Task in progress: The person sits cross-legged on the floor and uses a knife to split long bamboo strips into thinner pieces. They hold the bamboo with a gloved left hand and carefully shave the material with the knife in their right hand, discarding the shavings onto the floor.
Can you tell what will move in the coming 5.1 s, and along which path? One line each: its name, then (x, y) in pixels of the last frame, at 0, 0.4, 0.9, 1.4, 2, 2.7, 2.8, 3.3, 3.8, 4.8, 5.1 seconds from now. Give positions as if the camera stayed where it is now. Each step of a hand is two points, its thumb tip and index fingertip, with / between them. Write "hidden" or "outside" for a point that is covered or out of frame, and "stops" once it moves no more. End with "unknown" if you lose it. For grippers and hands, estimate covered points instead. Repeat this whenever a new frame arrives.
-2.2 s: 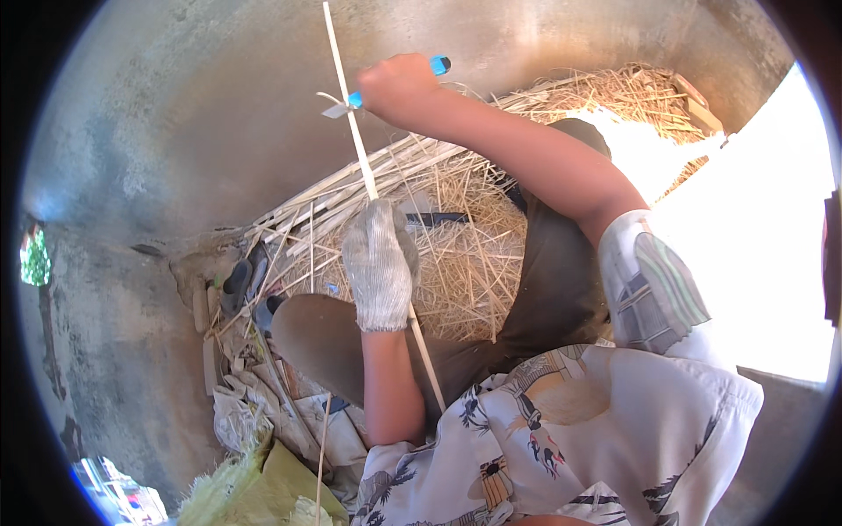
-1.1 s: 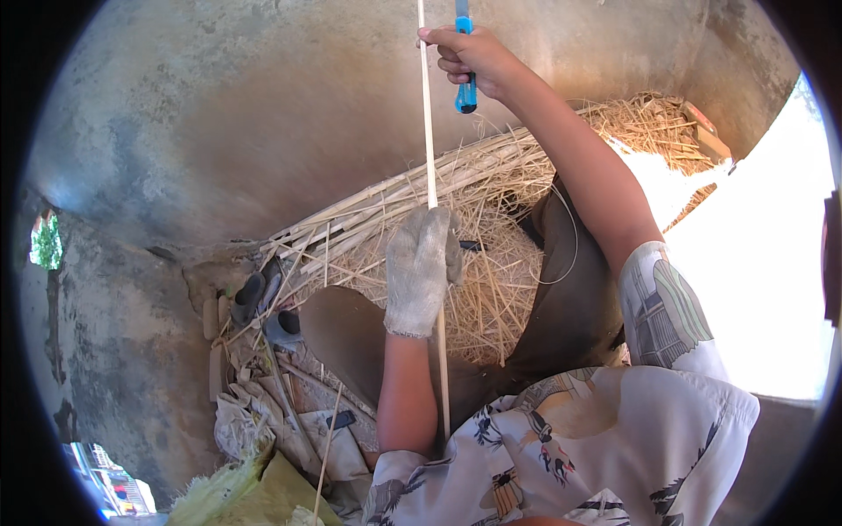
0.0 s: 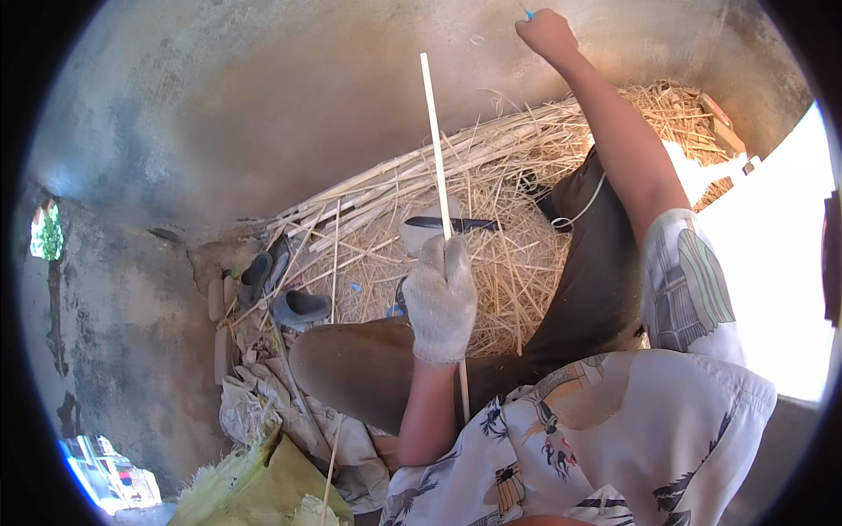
long bamboo strip: (446, 226) (425, 191) (446, 200) (447, 224) (416, 192) (434, 220) (426, 220) (496, 236) (435, 218) (434, 205) (424, 212)
blue utility knife: (530, 16) (460, 76) (475, 73) (475, 46) (440, 128) (454, 119) (447, 131) (500, 65) (463, 111) (467, 120) (452, 159)
left hand: (464, 243)/(458, 244) (432, 207)/(455, 213) (463, 219)/(447, 220) (458, 238)/(451, 246) (427, 200)/(422, 208) (446, 232)/(445, 244) (435, 232)/(435, 241) (507, 256)/(498, 262) (446, 228)/(438, 237) (443, 219)/(442, 225) (434, 220)/(422, 234)
right hand: (518, 27)/(528, 33) (433, 79)/(440, 71) (456, 75)/(458, 79) (472, 56)/(479, 60) (430, 134)/(434, 133) (444, 129)/(451, 128) (438, 145)/(446, 143) (486, 67)/(492, 71) (449, 126)/(457, 122) (453, 132)/(459, 132) (446, 174)/(448, 174)

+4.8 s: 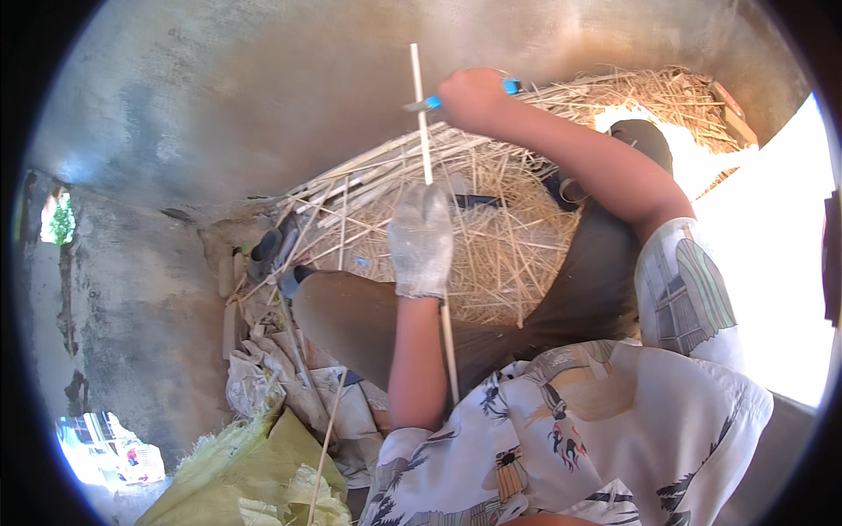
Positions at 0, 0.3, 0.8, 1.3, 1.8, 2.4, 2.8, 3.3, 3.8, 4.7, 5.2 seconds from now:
long bamboo strip: (429, 179) (420, 186) (427, 184) (441, 176) (412, 141) (358, 151) (394, 150) (418, 176) (460, 191) (401, 164) (382, 145)
blue utility knife: (463, 97) (449, 136) (480, 58) (470, 40) (435, 58) (390, 116) (419, 62) (438, 38) (486, 15) (430, 54) (421, 77)
left hand: (437, 192)/(438, 198) (429, 193)/(419, 208) (437, 192)/(432, 198) (457, 183)/(465, 199) (422, 154)/(448, 166) (367, 156)/(392, 167) (404, 161)/(412, 170) (434, 193)/(428, 193) (472, 214)/(472, 221) (410, 166)/(418, 171) (384, 154)/(402, 153)
right hand: (449, 109)/(456, 109) (444, 150)/(446, 150) (473, 64)/(482, 68) (424, 24)/(424, 35) (401, 69)/(417, 65) (373, 134)/(372, 125) (404, 69)/(411, 71) (423, 41)/(428, 45) (472, 19)/(473, 20) (389, 39)/(393, 57) (395, 82)/(412, 81)

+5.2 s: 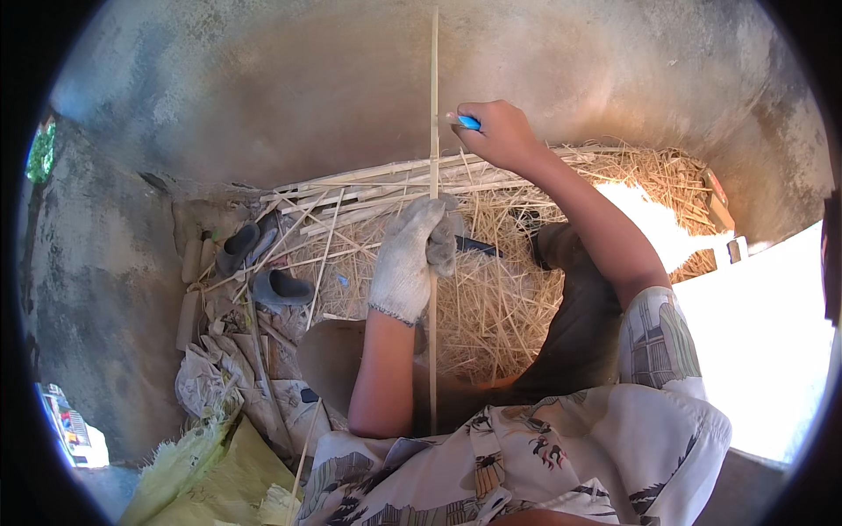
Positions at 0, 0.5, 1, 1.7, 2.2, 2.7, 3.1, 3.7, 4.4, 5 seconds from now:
long bamboo strip: (434, 192) (447, 155) (450, 203) (449, 227) (449, 248) (462, 234) (455, 281) (453, 156) (453, 279) (458, 154)
blue utility knife: (474, 125) (499, 129) (478, 118) (474, 129) (480, 130) (487, 132) (491, 136) (487, 139) (490, 138) (492, 120)
left hand: (435, 203)/(452, 205) (468, 166)/(471, 181) (448, 130)/(459, 135) (456, 148)/(456, 157) (460, 154)/(452, 163) (462, 152)/(474, 155) (461, 155)/(460, 164) (467, 168)/(451, 170) (458, 158)/(454, 167) (463, 167)/(450, 172)
right hand: (449, 123)/(462, 125) (457, 108)/(466, 113) (452, 94)/(458, 104) (446, 134)/(456, 134) (455, 135)/(460, 135) (471, 139)/(470, 133) (477, 139)/(477, 139) (469, 139)/(472, 142) (473, 141)/(475, 143) (472, 118)/(474, 122)

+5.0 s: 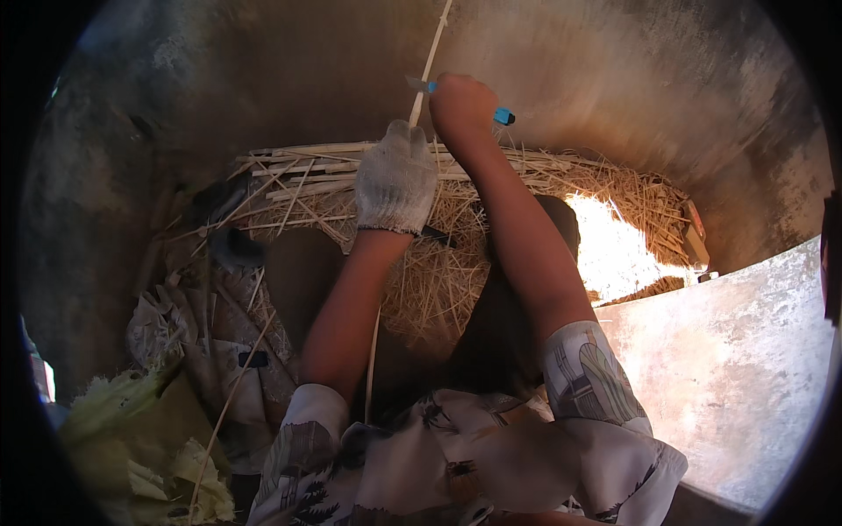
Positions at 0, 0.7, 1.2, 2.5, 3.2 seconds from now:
long bamboo strip: (413, 121) (411, 137) (383, 135) (467, 194) (457, 187)
blue utility knife: (460, 100) (509, 72) (425, 99) (533, 90) (520, 84)
left hand: (415, 133)/(403, 138) (410, 133)/(427, 142) (381, 109)/(394, 123) (468, 208)/(462, 240) (463, 200)/(441, 207)
right hand: (440, 94)/(442, 99) (484, 59)/(492, 70) (410, 107)/(418, 99) (527, 94)/(531, 103) (494, 54)/(497, 71)

